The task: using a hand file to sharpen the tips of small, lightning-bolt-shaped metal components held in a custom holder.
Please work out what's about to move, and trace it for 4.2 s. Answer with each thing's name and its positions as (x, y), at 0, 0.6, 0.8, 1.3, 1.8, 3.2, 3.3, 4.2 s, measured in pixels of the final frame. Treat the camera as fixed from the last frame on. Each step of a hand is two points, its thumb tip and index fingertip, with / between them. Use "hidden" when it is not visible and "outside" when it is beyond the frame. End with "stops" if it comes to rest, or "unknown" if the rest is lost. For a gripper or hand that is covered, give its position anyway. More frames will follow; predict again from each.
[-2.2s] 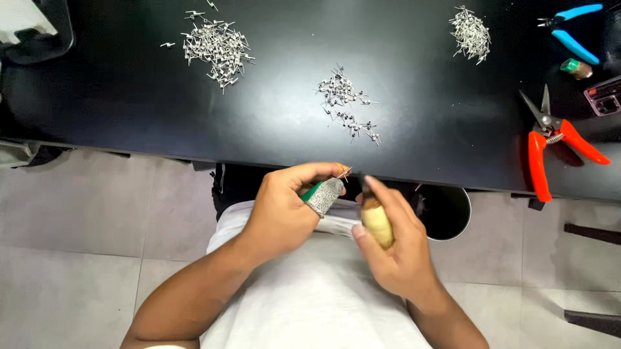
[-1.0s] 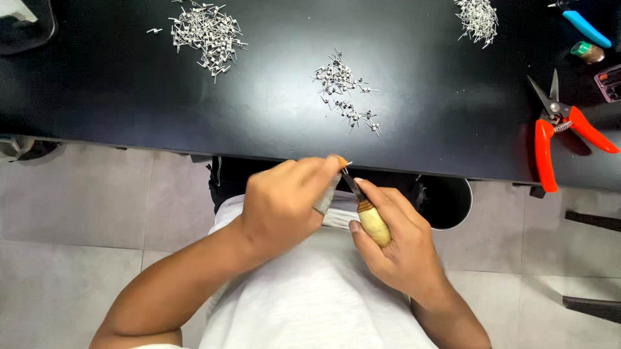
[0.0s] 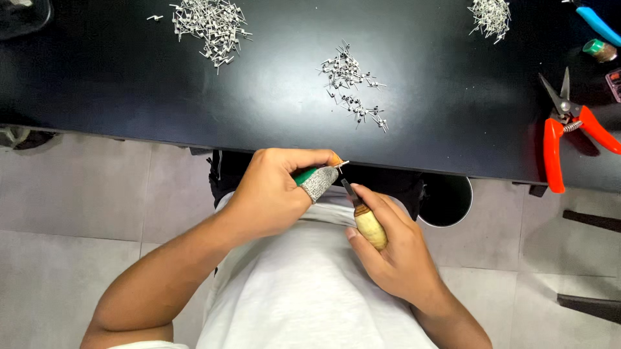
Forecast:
hand file with yellow padded handle: (366, 219) (414, 198) (439, 134) (412, 105) (433, 184) (371, 211) stops
green-handled component holder: (307, 176) (299, 168) (214, 90) (235, 135) hidden hidden hidden (306, 180)
lightning-bolt metal component: (342, 166) (336, 157) (243, 74) hidden hidden hidden hidden hidden
left hand: (312, 183)/(340, 166) (321, 169)/(335, 158) (231, 91)/(247, 68) (264, 127)/(269, 100) (356, 190)/(380, 194) (303, 190)/(347, 156) (310, 163)/(342, 156) (323, 177)/(344, 166)
right hand: (351, 230)/(352, 186) (391, 206)/(404, 162) (409, 143)/(423, 119) (396, 115)/(400, 95) (381, 196)/(405, 169) (355, 215)/(360, 175) (355, 215)/(361, 175) (353, 215)/(356, 177)

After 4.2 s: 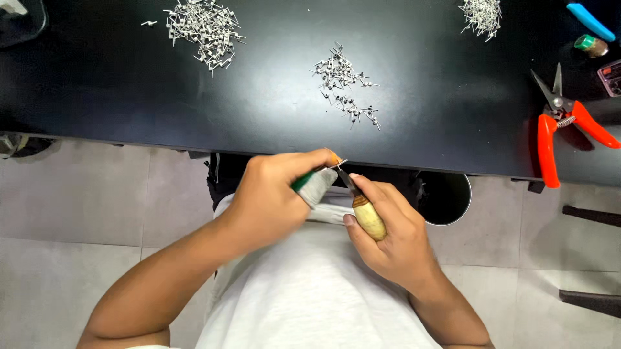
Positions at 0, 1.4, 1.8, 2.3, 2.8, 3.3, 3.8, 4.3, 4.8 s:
hand file with yellow padded handle: (365, 210) (426, 128) (383, 116) (472, 68) (456, 143) (421, 179) (373, 211) (363, 209) (363, 206)
green-handled component holder: (304, 180) (222, 102) (171, 86) (273, 171) (330, 194) (335, 194) (305, 178) stops
lightning-bolt metal component: (341, 164) (263, 84) hidden hidden hidden hidden hidden hidden hidden
lightning-bolt metal component: hidden hidden hidden hidden hidden (368, 184) (340, 157) (344, 164) (341, 159)
left hand: (321, 177)/(341, 166) (247, 101)/(259, 84) (188, 85)/(195, 42) (297, 171)/(307, 146) (337, 199)/(364, 170) (352, 193)/(368, 180) (335, 173)/(339, 156) (332, 183)/(345, 165) (327, 167)/(340, 159)
right hand: (351, 214)/(353, 177) (400, 137)/(413, 116) (383, 129)/(383, 110) (417, 90)/(437, 62) (417, 166)/(433, 128) (368, 184)/(397, 164) (359, 221)/(363, 178) (347, 215)/(351, 176) (349, 209)/(353, 170)

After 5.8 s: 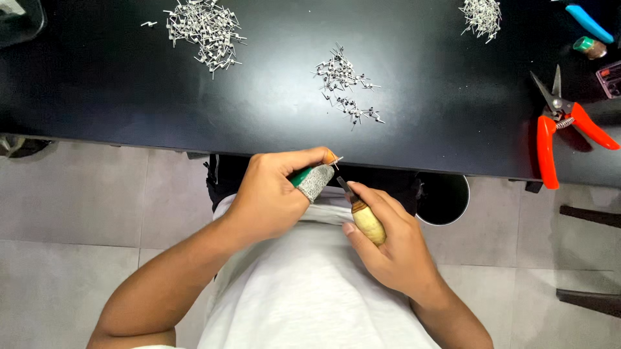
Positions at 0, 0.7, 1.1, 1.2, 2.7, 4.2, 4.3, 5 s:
hand file with yellow padded handle: (364, 215) (366, 211) (367, 211) (366, 211) (367, 217) (466, 105) stops
green-handled component holder: (301, 176) (304, 182) (306, 184) (306, 184) (301, 196) (309, 188) (304, 188) (334, 199)
red-handled shears: (560, 115) (560, 115) (560, 115) (560, 115) (560, 115) (560, 115) (560, 115) (369, 189)
lightning-bolt metal component: (337, 162) (343, 167) (343, 168) (342, 168) (332, 177) hidden hidden (341, 152)
left hand: (305, 185)/(337, 167) (330, 182)/(345, 166) (326, 184)/(340, 169) (328, 183)/(340, 169) (322, 184)/(322, 173) (305, 171)/(309, 149) (304, 145)/(311, 147) (338, 158)/(344, 161)
right hand: (348, 225)/(349, 185) (351, 219)/(352, 180) (351, 221)/(352, 181) (350, 222)/(352, 183) (368, 213)/(357, 183) (453, 132)/(471, 76) (534, 118)/(573, 72) (368, 215)/(377, 157)

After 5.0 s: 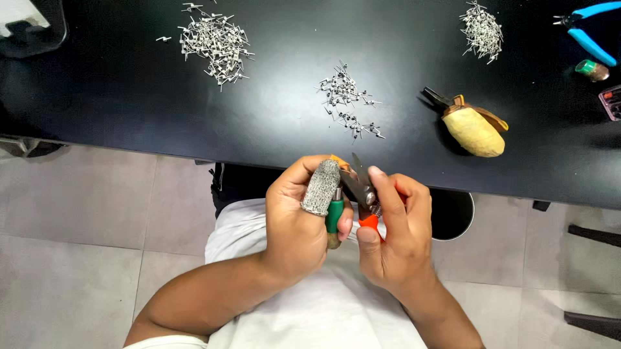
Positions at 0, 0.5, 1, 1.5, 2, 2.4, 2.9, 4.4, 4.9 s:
hand file with yellow padded handle: (469, 126) (469, 126) (469, 126) (469, 126) (494, 116) (408, 134) (447, 107) (426, 213) (419, 209)
green-handled component holder: (334, 214) (335, 215) (335, 212) (258, 159) (180, 106) (270, 186) (307, 191) hidden hidden
red-handled shears: (368, 206) (364, 207) (370, 205) (546, 126) (541, 117) stops
left hand: (339, 173)/(344, 176) (339, 176)/(346, 175) (334, 170)/(343, 171) (235, 84)/(229, 79) (206, 97)/(201, 68) (302, 180)/(307, 161) (332, 184)/(341, 170) (357, 213)/(373, 210) (359, 214)/(372, 211)
right hand: (367, 230)/(378, 173) (364, 229)/(370, 176) (374, 230)/(374, 179) (525, 139)/(567, 107) (487, 111)/(500, 75) (393, 147)/(397, 124) (394, 121)/(420, 92) (376, 213)/(400, 197) (369, 211)/(394, 188)

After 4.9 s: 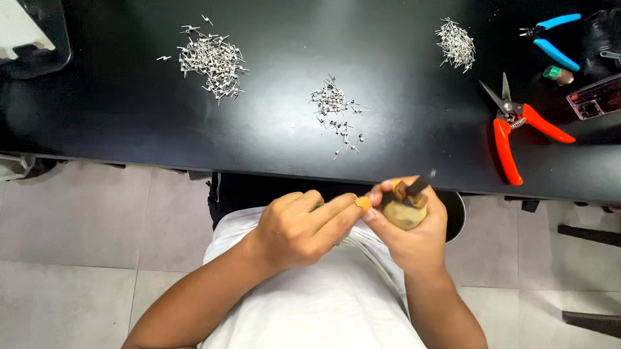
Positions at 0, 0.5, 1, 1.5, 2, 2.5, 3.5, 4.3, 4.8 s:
hand file with yellow padded handle: (408, 204) (363, 223) (362, 225) (362, 222) (361, 224) (362, 226) (368, 239) (346, 148) (414, 191)
green-handled component holder: hidden (304, 196) (306, 197) (300, 197) (293, 197) (306, 195) (300, 191) (172, 117) hidden
left hand: (352, 209)/(364, 206) (329, 196)/(336, 177) (333, 196)/(338, 175) (295, 200)/(332, 172) (330, 192)/(341, 189) (311, 194)/(333, 176) (312, 197)/(334, 185) (196, 103)/(201, 77) (340, 193)/(363, 195)
right hand: (362, 210)/(384, 187) (342, 233)/(350, 190) (346, 233)/(347, 195) (346, 230)/(348, 190) (347, 230)/(348, 192) (346, 231)/(349, 194) (352, 250)/(350, 209) (342, 143)/(338, 142) (369, 197)/(390, 179)

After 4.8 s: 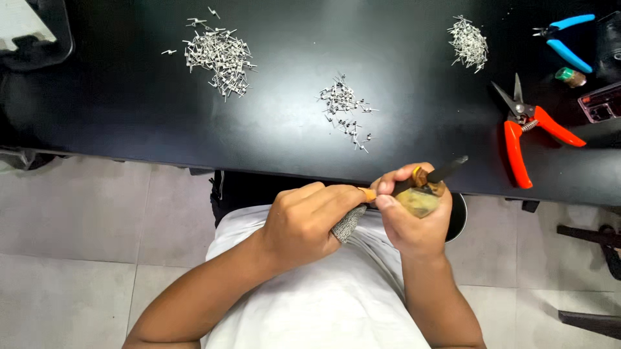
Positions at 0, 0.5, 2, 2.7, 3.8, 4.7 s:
hand file with yellow padded handle: (424, 192) (413, 207) (371, 220) (369, 225) (442, 151) (455, 131)
green-handled component holder: hidden hidden hidden (311, 191) (269, 154) (315, 198)
lightning-bolt metal component: hidden hidden (349, 176) (344, 179) (307, 143) hidden
left hand: (352, 194)/(376, 196) (361, 201)/(380, 200) (329, 177)/(348, 174) (317, 200)/(345, 179) (298, 155)/(305, 144) (337, 195)/(349, 180)
right hand: (378, 197)/(400, 180) (377, 202)/(395, 187) (357, 225)/(358, 187) (355, 231)/(354, 193) (404, 164)/(435, 119) (404, 148)/(431, 113)

